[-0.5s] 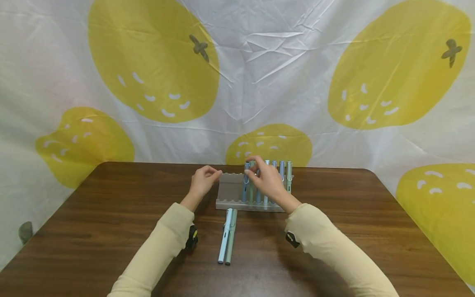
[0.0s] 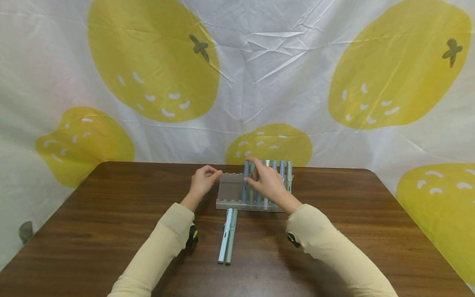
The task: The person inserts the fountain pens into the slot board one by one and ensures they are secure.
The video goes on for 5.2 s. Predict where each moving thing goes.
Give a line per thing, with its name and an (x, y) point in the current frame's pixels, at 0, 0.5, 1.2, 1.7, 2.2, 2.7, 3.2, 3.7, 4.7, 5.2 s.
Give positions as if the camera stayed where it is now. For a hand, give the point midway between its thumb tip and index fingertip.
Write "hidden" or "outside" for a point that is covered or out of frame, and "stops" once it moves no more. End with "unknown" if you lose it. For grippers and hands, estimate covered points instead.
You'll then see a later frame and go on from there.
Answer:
green fountain pen: (232, 236) (232, 236) (232, 236) (232, 236) (232, 236) (232, 236) (232, 236) (233, 241) (250, 246) (249, 233)
right hand: (247, 168) (246, 166) (246, 166) (246, 165) (244, 176) (241, 199) (236, 210) (236, 215) (238, 222) (239, 206)

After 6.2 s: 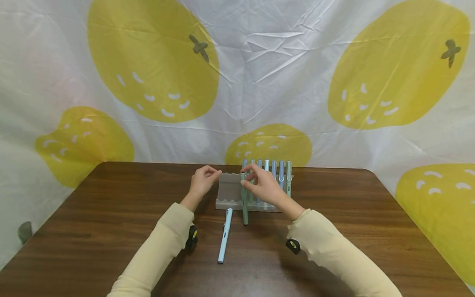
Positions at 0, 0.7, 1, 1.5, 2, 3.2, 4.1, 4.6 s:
green fountain pen: (244, 198) (242, 183) (242, 179) (238, 180) stops
right hand: (244, 175) (244, 161) (244, 158) (241, 162) (240, 163) (239, 165) (240, 165) (239, 180)

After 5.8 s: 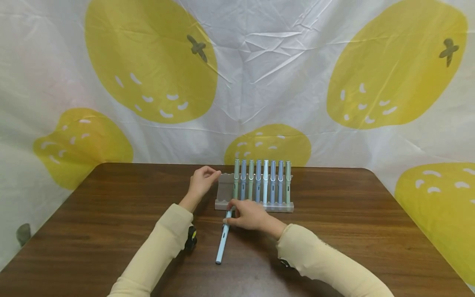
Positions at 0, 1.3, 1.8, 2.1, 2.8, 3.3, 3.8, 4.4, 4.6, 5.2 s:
pale light-blue fountain pen: (224, 235) (246, 238) (242, 224) (239, 215) (238, 197) (235, 185) (232, 180) (230, 183) stops
right hand: (229, 211) (235, 214) (235, 199) (236, 191) (238, 176) (238, 167) (237, 163) (234, 167) stops

